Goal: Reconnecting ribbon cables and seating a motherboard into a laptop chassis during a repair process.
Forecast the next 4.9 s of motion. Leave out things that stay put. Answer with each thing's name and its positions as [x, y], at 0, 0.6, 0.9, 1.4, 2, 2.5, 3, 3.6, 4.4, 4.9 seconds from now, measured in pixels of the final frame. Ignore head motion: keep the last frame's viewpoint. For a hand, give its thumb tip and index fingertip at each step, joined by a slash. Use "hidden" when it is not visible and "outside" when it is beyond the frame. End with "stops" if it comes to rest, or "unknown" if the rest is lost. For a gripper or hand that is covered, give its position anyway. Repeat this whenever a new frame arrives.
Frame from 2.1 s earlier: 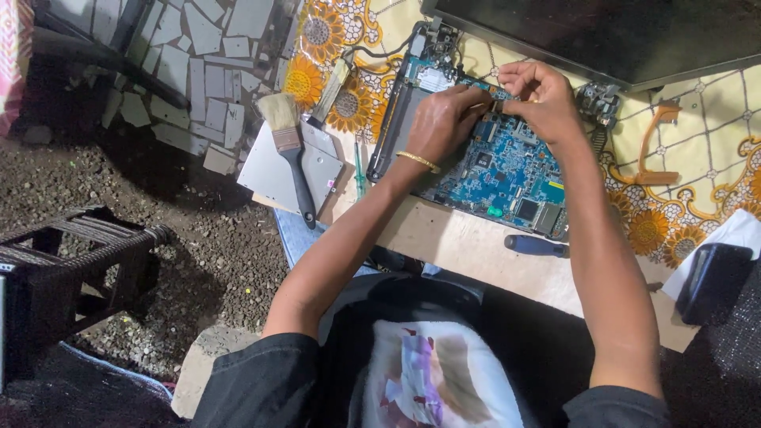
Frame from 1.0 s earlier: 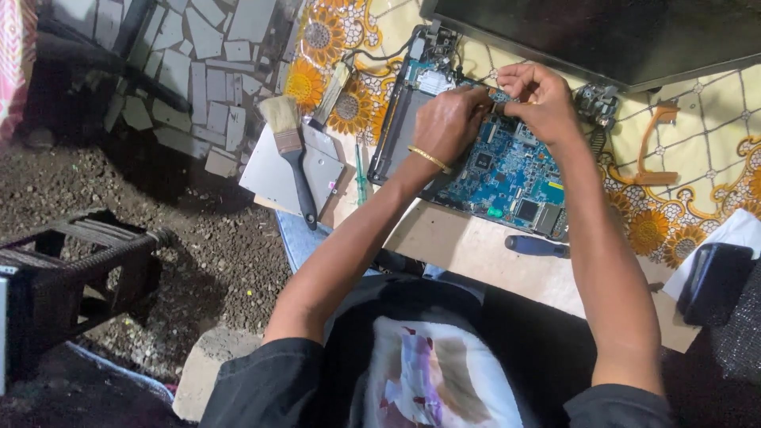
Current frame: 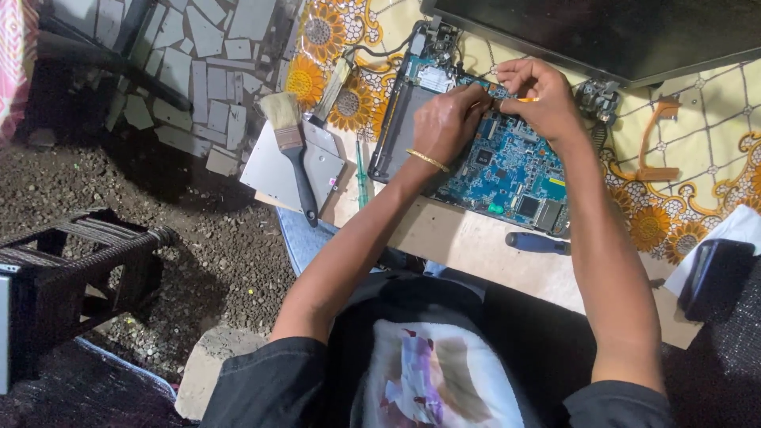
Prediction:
left hand: [489, 99]/[483, 108] [486, 103]/[486, 107] [486, 103]/[487, 107] [485, 101]/[483, 103] [467, 118]/[490, 99] [476, 113]/[490, 90] [473, 103]/[482, 89] [468, 104]/[479, 83] stops
right hand: [500, 107]/[512, 89] [500, 107]/[512, 89] [500, 106]/[512, 92] [504, 108]/[513, 89] [498, 100]/[514, 89] [496, 102]/[506, 87] [499, 102]/[497, 95] [498, 106]/[508, 91] stops

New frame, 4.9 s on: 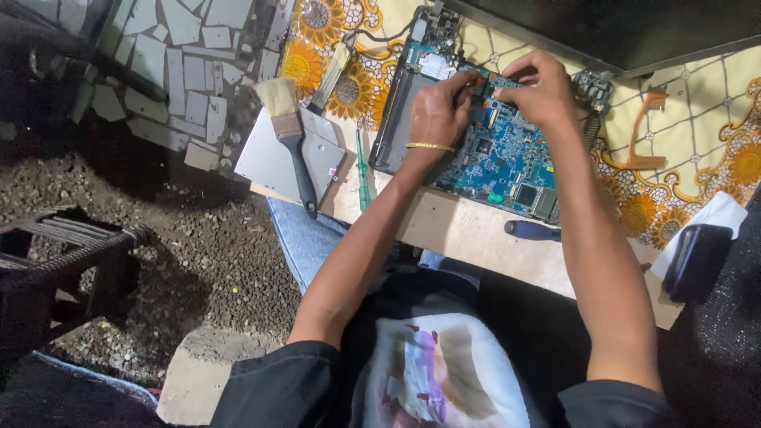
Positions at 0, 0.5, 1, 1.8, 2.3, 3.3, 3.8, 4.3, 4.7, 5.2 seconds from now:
left hand: [466, 93]/[480, 74] [475, 88]/[482, 75] [472, 87]/[480, 74] [485, 81]/[486, 79] [492, 79]/[491, 78] [490, 87]/[494, 85] [492, 79]/[494, 81] [485, 83]/[492, 84] [490, 81]/[492, 85] [476, 85]/[483, 86]
right hand: [495, 93]/[507, 74] [496, 92]/[511, 73] [497, 93]/[510, 76] [495, 86]/[510, 73] [504, 83]/[509, 71] [504, 85]/[510, 75] [502, 85]/[512, 74] [501, 86]/[512, 75] [497, 82]/[511, 71] [499, 76]/[504, 66]

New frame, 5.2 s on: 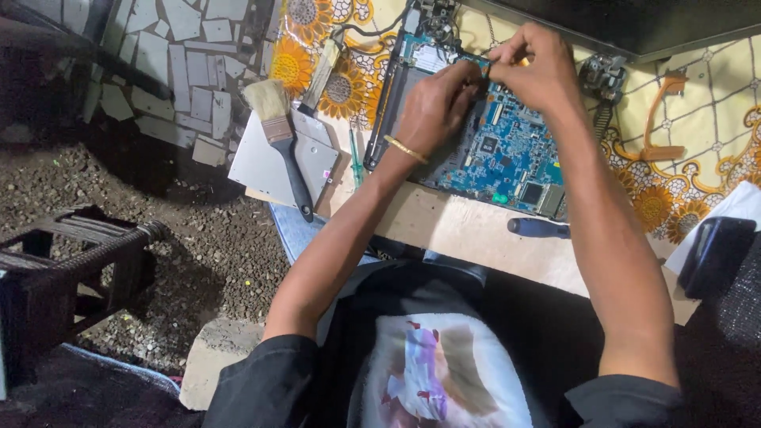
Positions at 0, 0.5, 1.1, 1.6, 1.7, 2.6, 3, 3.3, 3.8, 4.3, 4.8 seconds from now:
blue laptop motherboard: [511, 149] [522, 146] [530, 148] [539, 134] [542, 137] [552, 122] [553, 204] [525, 291] [501, 340] [498, 339] [495, 335]
left hand: [473, 84]/[481, 85] [499, 152]/[491, 125] [495, 144]/[480, 147] [505, 123]/[485, 128] [504, 125]/[485, 129] [495, 118]/[491, 125] [494, 221]/[477, 223] [470, 330]/[477, 307] [450, 356]/[453, 328] [452, 358]/[458, 330] [452, 356]/[455, 340]
right hand: [500, 72]/[504, 62] [513, 66]/[514, 56] [602, 153]/[604, 143] [589, 94]/[591, 78] [591, 100]/[590, 67] [619, 112]/[617, 88] [672, 128]/[664, 98] [587, 299]/[555, 255] [529, 324]/[520, 281] [525, 319]/[523, 282] [532, 321]/[527, 287]

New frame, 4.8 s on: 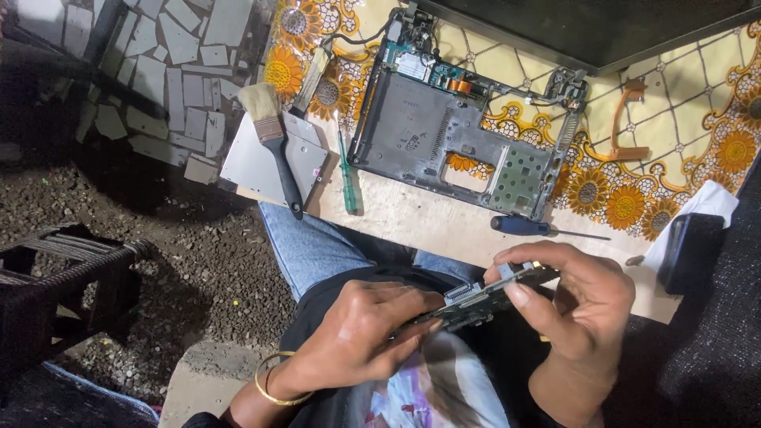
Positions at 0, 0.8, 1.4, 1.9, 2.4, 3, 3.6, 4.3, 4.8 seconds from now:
blue laptop motherboard: [476, 302] [473, 294] [467, 295] [466, 294] [466, 292] [462, 290] [465, 284] [465, 281] [477, 308]
left hand: [435, 323]/[438, 310] [440, 318]/[443, 302] [436, 315]/[440, 299] [434, 313]/[441, 299] [431, 314]/[438, 301] [428, 311]/[431, 302] [430, 309]/[436, 299] [427, 307]/[427, 297] [441, 305]/[422, 310]
right hand: [510, 286]/[505, 256] [520, 290]/[509, 259] [508, 281]/[503, 249] [507, 279]/[503, 249] [502, 277]/[504, 249] [500, 275]/[499, 243] [511, 277]/[502, 246] [534, 285]/[510, 258] [509, 251]/[499, 251]

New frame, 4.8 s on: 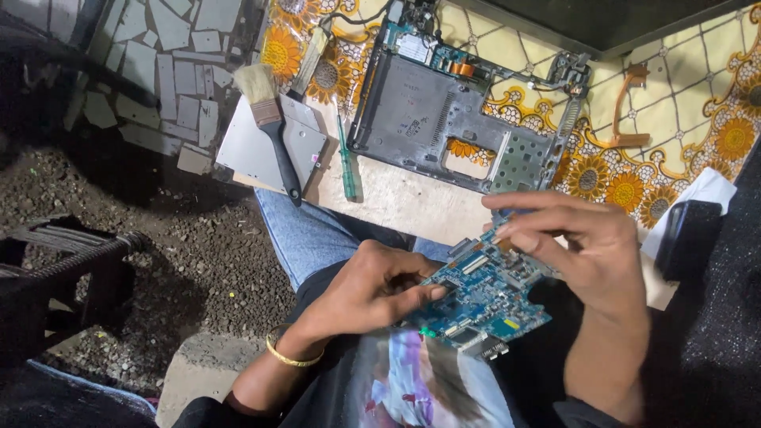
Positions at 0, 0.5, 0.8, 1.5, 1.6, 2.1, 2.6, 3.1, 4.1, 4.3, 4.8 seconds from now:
blue laptop motherboard: [480, 294] [496, 323] [502, 332] [502, 296] [503, 279] [526, 181] [501, 143] [508, 104] [452, 147] [459, 132] [447, 137]
left hand: [444, 292]/[424, 297] [454, 316]/[440, 316] [451, 322]/[435, 325] [464, 294]/[431, 306] [463, 276]/[446, 287] [486, 177]/[485, 172] [456, 139]/[454, 129] [460, 101]/[460, 86] [370, 171]/[434, 168] [421, 187]/[419, 154] [409, 174]/[406, 159]
right hand: [513, 237]/[503, 236] [499, 256]/[496, 244] [500, 249]/[503, 244] [488, 220]/[482, 205] [487, 200]/[485, 190] [505, 114]/[512, 101] [572, 78]/[577, 49] [588, 87]/[596, 67] [535, 137]/[525, 148] [545, 155]/[532, 163] [528, 149]/[520, 146]

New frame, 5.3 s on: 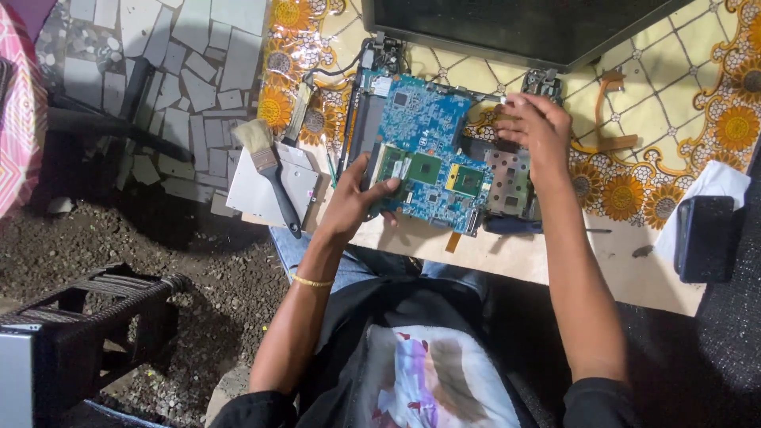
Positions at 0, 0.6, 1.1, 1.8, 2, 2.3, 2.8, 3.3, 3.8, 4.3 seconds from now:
blue laptop motherboard: [428, 155] [467, 135] [464, 129] [469, 119] stops
small white cable connector: [503, 100] [529, 145] [538, 137] [529, 133] [527, 134] [523, 141] [519, 143] [519, 144] [516, 147] [515, 150]
left hand: [400, 181]/[394, 167] [446, 154]/[437, 144] [439, 146]/[432, 139] [443, 138]/[436, 130] [446, 137]/[438, 128] [446, 136]/[437, 129] [443, 137]/[434, 129] stops
right hand: [517, 100]/[512, 97] [535, 135]/[551, 128] [542, 129]/[551, 123] [528, 137]/[537, 136] [520, 136]/[532, 137] [521, 138]/[539, 131] [521, 141]/[527, 139] [520, 144]/[523, 143] [515, 144]/[519, 145] [521, 150]/[519, 148]

